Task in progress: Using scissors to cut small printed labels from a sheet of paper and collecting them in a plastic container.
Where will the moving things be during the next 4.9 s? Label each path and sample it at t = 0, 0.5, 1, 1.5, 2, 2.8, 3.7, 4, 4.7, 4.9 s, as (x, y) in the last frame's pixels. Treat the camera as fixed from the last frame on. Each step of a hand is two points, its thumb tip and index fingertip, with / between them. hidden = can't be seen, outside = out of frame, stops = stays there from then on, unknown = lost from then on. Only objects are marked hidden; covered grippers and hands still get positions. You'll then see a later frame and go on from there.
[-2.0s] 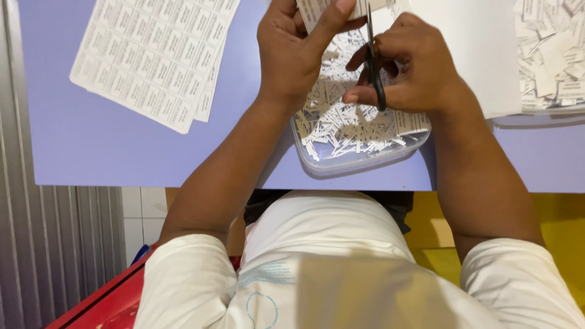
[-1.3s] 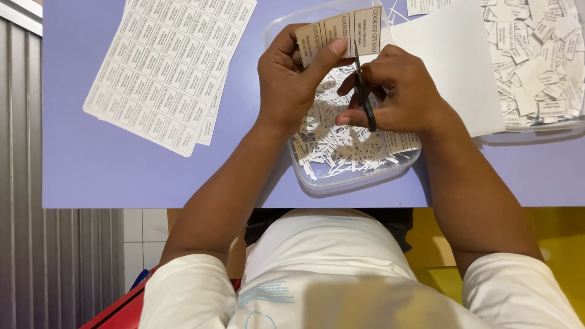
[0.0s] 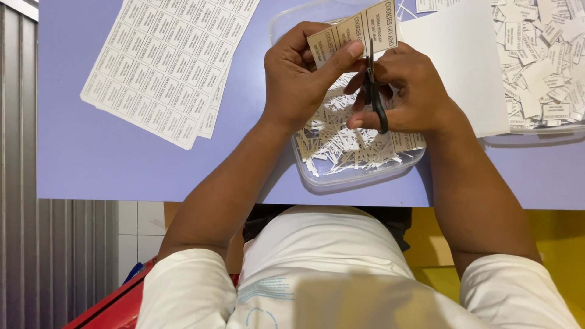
printed paper label strip: (351, 35) (351, 37) (357, 45) (359, 50) (339, 36) (348, 29) (363, 29) (369, 34) (376, 41) (373, 42)
left hand: (357, 51)/(344, 44) (358, 54)/(345, 43) (365, 60)/(348, 57) (370, 65)/(352, 57) (335, 35)/(353, 40) (338, 36)/(337, 26) (350, 46)/(343, 43) (357, 51)/(349, 50) (366, 63)/(354, 56) (367, 65)/(355, 57)
right hand: (349, 127)/(355, 99) (347, 125)/(362, 102) (349, 122)/(370, 101) (350, 121)/(360, 95) (349, 119)/(355, 90) (345, 129)/(349, 94) (347, 128)/(349, 95) (346, 126)/(353, 94) (348, 120)/(357, 88) (348, 118)/(355, 84)

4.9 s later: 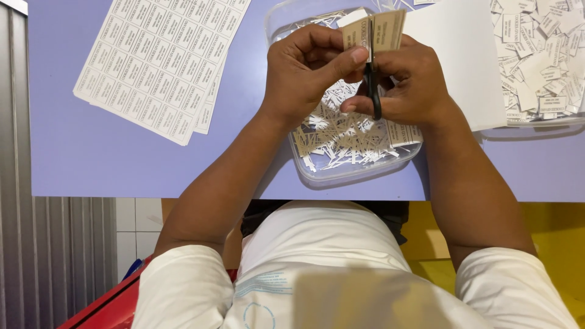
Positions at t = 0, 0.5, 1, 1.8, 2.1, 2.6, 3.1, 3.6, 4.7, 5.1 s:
printed paper label strip: (369, 34) (359, 38) (348, 28) (347, 30) (351, 34) (355, 40) (359, 45) (349, 29) stops
left hand: (363, 58)/(351, 50) (357, 51)/(348, 41) (350, 41)/(340, 35) (351, 41)/(339, 35) (355, 49)/(343, 41) (360, 54)/(350, 40) (362, 60)/(354, 42) (345, 41)/(343, 32) (348, 41)/(327, 57) (349, 42)/(322, 61)
right hand: (345, 112)/(352, 77) (344, 100)/(385, 88) (347, 124)/(348, 92) (347, 121)/(351, 91) (348, 121)/(363, 97) (348, 117)/(355, 87) (348, 111)/(360, 86) (349, 112)/(352, 79) (352, 119)/(349, 75) (347, 117)/(357, 87)

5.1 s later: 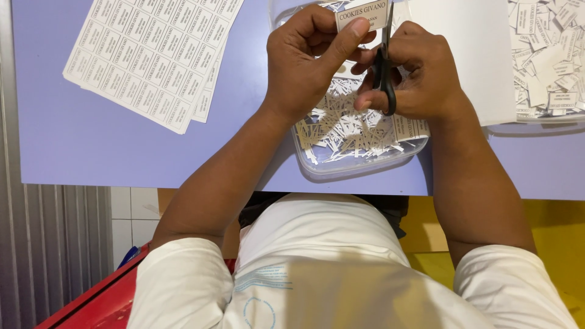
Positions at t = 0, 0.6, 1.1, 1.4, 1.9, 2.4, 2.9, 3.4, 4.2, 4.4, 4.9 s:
right hand: (354, 109)/(365, 77) (359, 103)/(368, 69) (357, 108)/(363, 77) (359, 108)/(369, 81) (351, 102)/(380, 86) (358, 113)/(359, 75) (359, 110)/(362, 74) (360, 115)/(361, 78) (362, 115)/(363, 77) (363, 113)/(363, 78) (365, 114)/(367, 81)

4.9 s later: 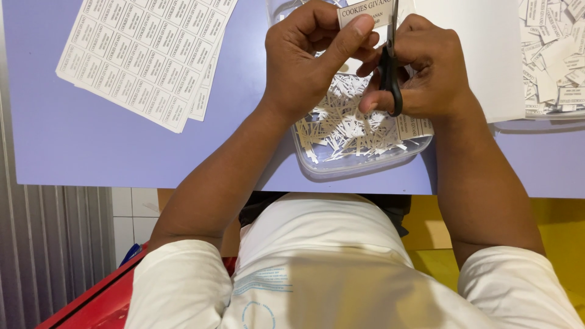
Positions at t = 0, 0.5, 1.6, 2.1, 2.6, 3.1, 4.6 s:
black-handled scissors: (389, 61) (390, 59) (429, 37) (440, 39) (444, 31) (390, 63) (386, 63)
printed paper label strip: (366, 15) (365, 14) (377, 16) (386, 27) (393, 42) (367, 13) (372, 18)
left hand: (365, 29)/(342, 44) (365, 26)/(347, 41) (371, 24)/(365, 31) (384, 37)/(378, 41) (385, 54)/(380, 60) (369, 24)/(358, 30) (376, 31)/(369, 22)
right hand: (367, 112)/(369, 77) (364, 113)/(375, 80) (388, 44)/(393, 34) (400, 36)/(405, 38) (405, 25)/(409, 31) (360, 115)/(362, 75) (360, 120)/(365, 86)

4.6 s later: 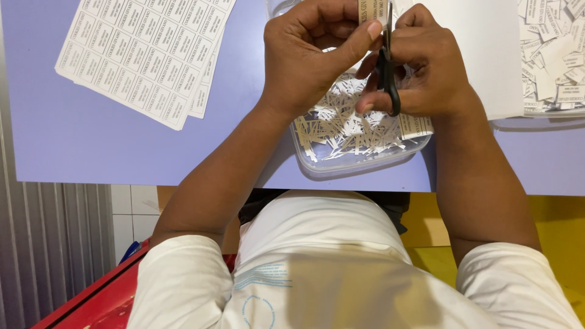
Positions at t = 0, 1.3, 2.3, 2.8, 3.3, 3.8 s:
black-handled scissors: (387, 60) (386, 58) (388, 57) (396, 51) (383, 60) (383, 59)
printed paper label strip: (373, 15) (371, 21) (377, 24) (365, 10) (355, 12) (357, 16)
left hand: (377, 27)/(369, 19) (373, 24)/(361, 42) (378, 29)/(367, 45) (375, 24)/(370, 21) (363, 14)/(365, 1) (367, 21)/(364, 21)
right hand: (360, 117)/(365, 83) (361, 111)/(372, 79) (362, 106)/(377, 76) (363, 95)/(373, 58) (361, 111)/(361, 75) (360, 114)/(361, 76)

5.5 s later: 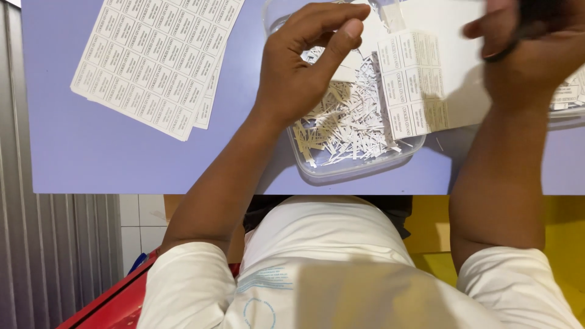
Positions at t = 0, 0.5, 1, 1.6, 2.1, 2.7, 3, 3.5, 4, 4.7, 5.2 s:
black-handled scissors: (526, 20) (494, 13) (462, 5) (402, 30) (401, 36) (372, 57) (371, 62) (540, 190) (435, 102) (372, 49) (375, 46)
small printed paper label: (346, 68) (346, 68) (352, 62) (375, 36) (367, 42) (348, 13) (343, 12) (335, 9) (334, 12) (329, 16) (338, 13)
left hand: (354, 31)/(365, 15) (346, 77)/(346, 50) (327, 56)/(322, 76) (362, 41)/(359, 28) (368, 46)/(362, 30) (346, 20)/(339, 8) (345, 19)/(337, 3) (344, 17)/(338, 0) (346, 18)/(340, 1) (339, 12)/(335, 2) (343, 12)/(338, 4)

